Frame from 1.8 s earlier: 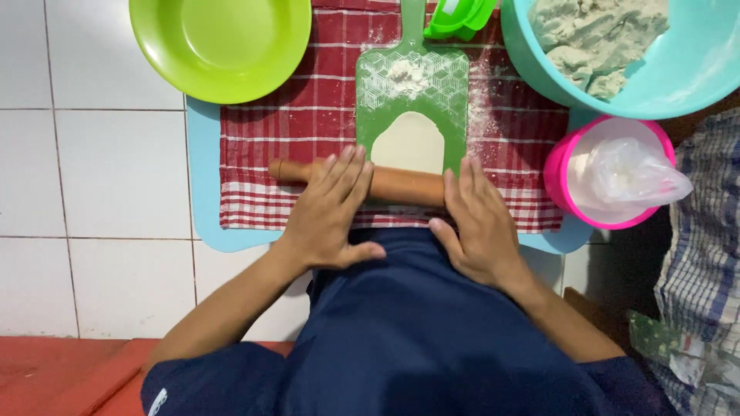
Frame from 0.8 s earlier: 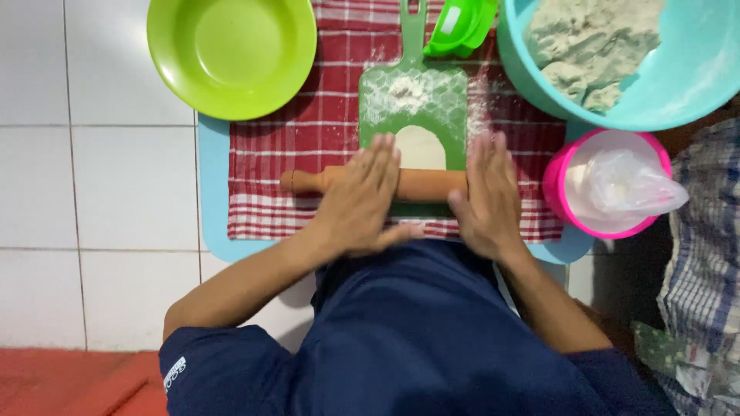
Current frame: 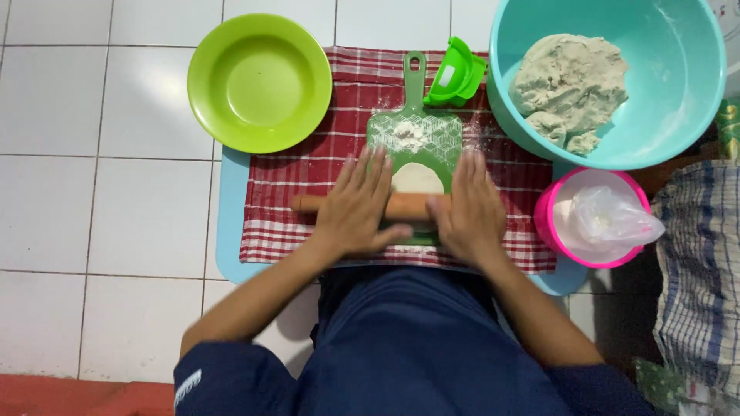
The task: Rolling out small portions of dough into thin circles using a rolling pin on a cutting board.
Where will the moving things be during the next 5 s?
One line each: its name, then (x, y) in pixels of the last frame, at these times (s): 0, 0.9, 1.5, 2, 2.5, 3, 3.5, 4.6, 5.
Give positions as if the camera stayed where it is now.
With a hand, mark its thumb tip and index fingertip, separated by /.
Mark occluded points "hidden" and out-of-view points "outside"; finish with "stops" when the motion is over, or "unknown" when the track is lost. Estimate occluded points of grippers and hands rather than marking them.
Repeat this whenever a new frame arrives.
wooden rolling pin: (395, 207) (396, 224) (389, 227) (388, 223) (379, 229) (393, 236) (376, 170) (396, 166) (399, 194)
flattened dough circle: (415, 191) (415, 191) (399, 193) (399, 194) (405, 202) (440, 184) (411, 195) (410, 183) (410, 183)
left hand: (412, 238)/(390, 161) (409, 264)/(392, 206) (397, 234)/(396, 211) (394, 219)/(396, 210) (388, 225)/(392, 214) (378, 242)/(383, 217) (375, 189)/(376, 150) (417, 159)/(394, 104) (410, 233)/(394, 163)
right hand: (428, 199)/(463, 157) (434, 218)/(445, 189) (410, 175)/(412, 160) (410, 181)/(411, 169) (423, 200)/(417, 195) (448, 183)/(445, 178) (444, 197)/(447, 188) (429, 130)/(457, 90) (429, 194)/(461, 151)

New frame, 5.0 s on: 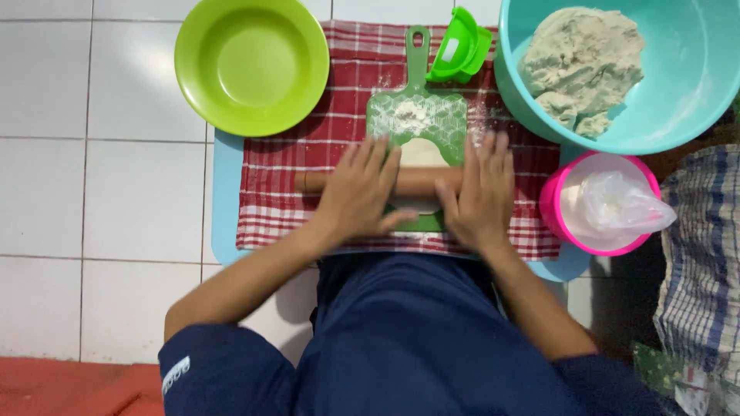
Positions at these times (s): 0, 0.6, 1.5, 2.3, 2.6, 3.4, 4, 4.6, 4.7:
wooden rolling pin: (404, 181) (401, 193) (400, 195) (398, 169) (403, 189) (398, 204) (397, 204) (367, 235) (363, 243)
flattened dough circle: (419, 169) (419, 169) (419, 169) (419, 169) (419, 169) (412, 170) (410, 173) (416, 203) (416, 205)
left hand: (414, 222)/(398, 149) (412, 243)/(385, 163) (405, 242)/(385, 167) (411, 177)/(378, 104) (419, 229)/(390, 147) (398, 198)/(393, 193) (395, 193)/(394, 192) (363, 222)/(360, 220) (358, 233)/(354, 229)
right hand: (434, 182)/(468, 136) (432, 204)/(471, 162) (438, 207)/(466, 164) (440, 121)/(477, 81) (440, 170)/(476, 121) (413, 161)/(422, 141) (415, 152)/(419, 146) (433, 188)/(423, 185) (439, 196)/(427, 192)

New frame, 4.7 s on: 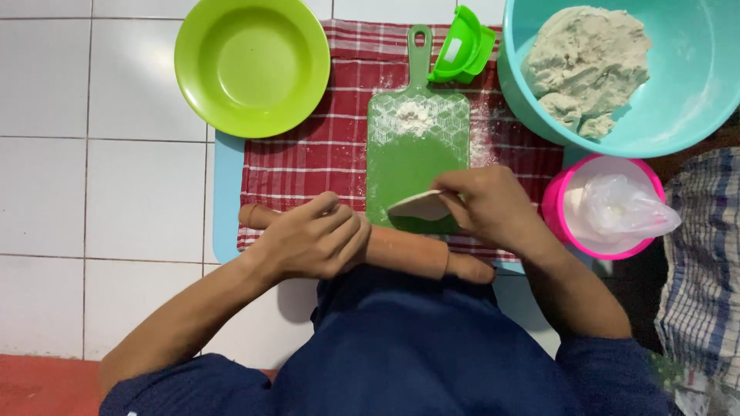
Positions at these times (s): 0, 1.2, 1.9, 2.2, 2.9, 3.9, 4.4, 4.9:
wooden rolling pin: (367, 244) (353, 150) (359, 151) (360, 149) (383, 156) (404, 158) (403, 154) (408, 180)
flattened dough circle: (421, 206) (400, 186) (397, 187) (398, 185) (413, 185) (421, 177) stops
left hand: (362, 234)/(357, 230) (335, 161)/(310, 137) (351, 159)/(323, 136) (354, 158)/(326, 135) (367, 177)/(358, 138) (405, 148)/(385, 121) (422, 147)/(393, 87) (425, 213)/(399, 140)
right hand: (443, 195)/(432, 191) (398, 155)/(416, 135) (386, 174)/(411, 145) (405, 168)/(422, 147) (441, 168)/(452, 177) (436, 137)/(460, 109) (435, 118)/(463, 76) (435, 174)/(470, 129)

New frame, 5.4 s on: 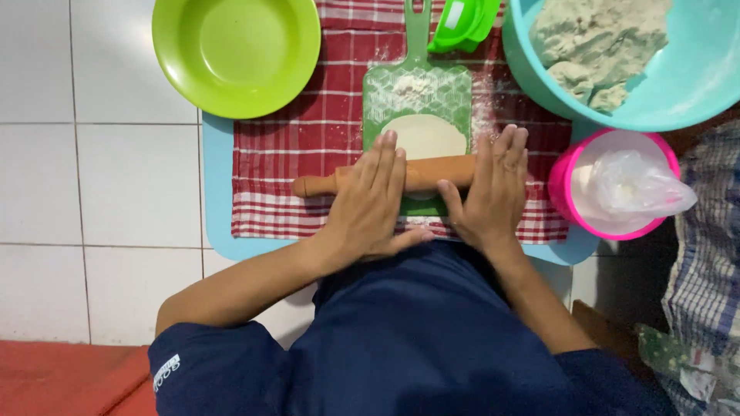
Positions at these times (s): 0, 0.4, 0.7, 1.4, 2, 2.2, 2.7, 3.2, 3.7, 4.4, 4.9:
wooden rolling pin: (408, 176) (400, 115) (405, 171) (403, 151) (405, 151) (400, 116) (401, 140) (401, 188) (404, 185) (404, 169) (403, 170)
flattened dough circle: (423, 153) (423, 153) (423, 153) (423, 153) (423, 153) (423, 153) (423, 153) (423, 187) (409, 183) (420, 174) (420, 177)
left hand: (435, 234)/(403, 149) (401, 79)/(384, 48) (418, 216)/(382, 134) (432, 185)/(390, 102) (424, 163)/(400, 90) (412, 87)/(397, 15) (408, 142)/(363, 71) (402, 253)/(374, 173) (393, 200)/(385, 153) (396, 189)/(395, 140) (414, 172)/(416, 143)
right hand: (441, 179)/(486, 133) (438, 50)/outside (438, 181)/(475, 131) (455, 121)/(475, 73) (443, 128)/(481, 77) (426, 75)/(468, 5) (436, 125)/(472, 76) (445, 228)/(461, 191) (416, 211)/(408, 173) (429, 189)/(419, 158) (445, 192)/(434, 148)

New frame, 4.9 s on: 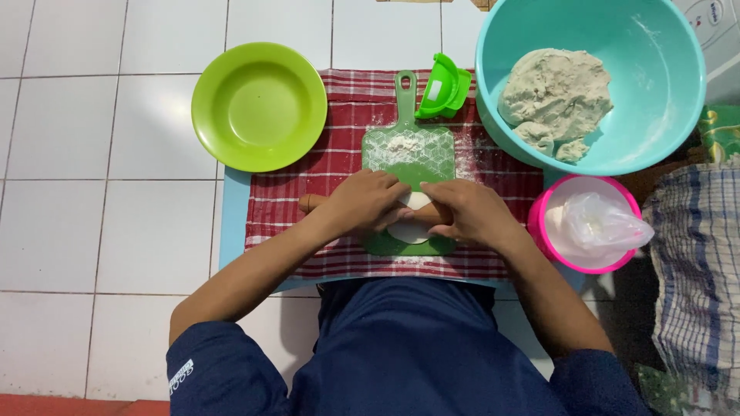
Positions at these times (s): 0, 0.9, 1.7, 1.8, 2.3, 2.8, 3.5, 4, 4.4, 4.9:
wooden rolling pin: (397, 211) (410, 223) (396, 150) (393, 150) (371, 150) (335, 149) (322, 143) stops
flattened dough circle: (410, 216) (410, 209) (404, 204) (403, 199) (474, 171) (472, 175) (439, 168) (440, 171) (446, 171) (442, 179)
bright green dumpling mold: (444, 89) (444, 89) (444, 89) (444, 89) (444, 89) (444, 89) (444, 89) (444, 89) (448, 76) (450, 50)
left hand: (407, 214)/(408, 190) (389, 247)/(381, 220) (376, 215)/(391, 188) (378, 224)/(395, 192) (368, 197)/(362, 187) (343, 167)/(323, 147) (434, 160)/(429, 151) (433, 140)/(430, 132) (462, 116)/(430, 62) (459, 67)/(437, 71)
right hand: (435, 232)/(423, 193) (492, 255)/(534, 153) (421, 186)/(392, 180) (421, 188)/(391, 193) (493, 171)/(491, 159) (492, 171)/(488, 167) (468, 169)/(462, 168) (496, 169)/(451, 141) (500, 186)/(463, 157) (494, 194)/(459, 164)

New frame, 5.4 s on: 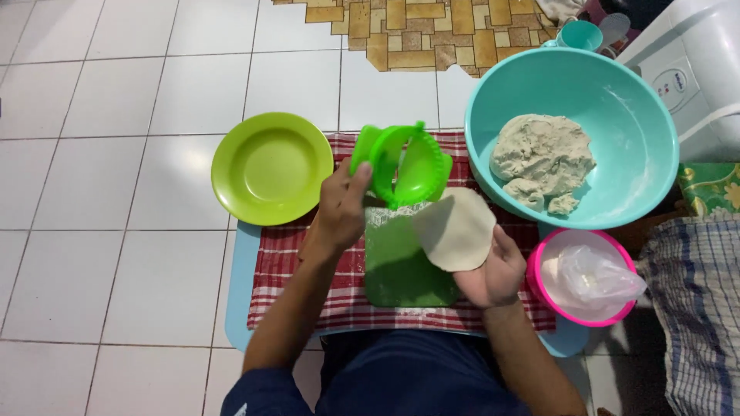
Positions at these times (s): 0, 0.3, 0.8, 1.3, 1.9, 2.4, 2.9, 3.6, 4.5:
flattened dough circle: (454, 229) (487, 214) (410, 188) (413, 194) (419, 196) (413, 212) (415, 211) (402, 186) (412, 217)
bright green dumpling mold: (402, 165) (413, 196) (401, 193) (404, 192) (405, 193) (399, 207) (403, 208) (412, 200) (408, 210)
left hand: (362, 159)/(385, 156) (388, 207)/(401, 194) (377, 207)/(392, 199) (382, 214)/(387, 192) (381, 215)/(390, 195) (382, 201)/(375, 182) (374, 196)/(371, 191) (410, 219)/(398, 188) (358, 165)/(408, 187)
right hand: (495, 231)/(467, 198) (490, 227)/(485, 196) (440, 205)/(454, 172) (453, 190)/(461, 182) (469, 174)/(475, 177) (453, 193)/(457, 195) (458, 191)/(459, 194) (427, 226)/(448, 196) (404, 228)/(426, 217)

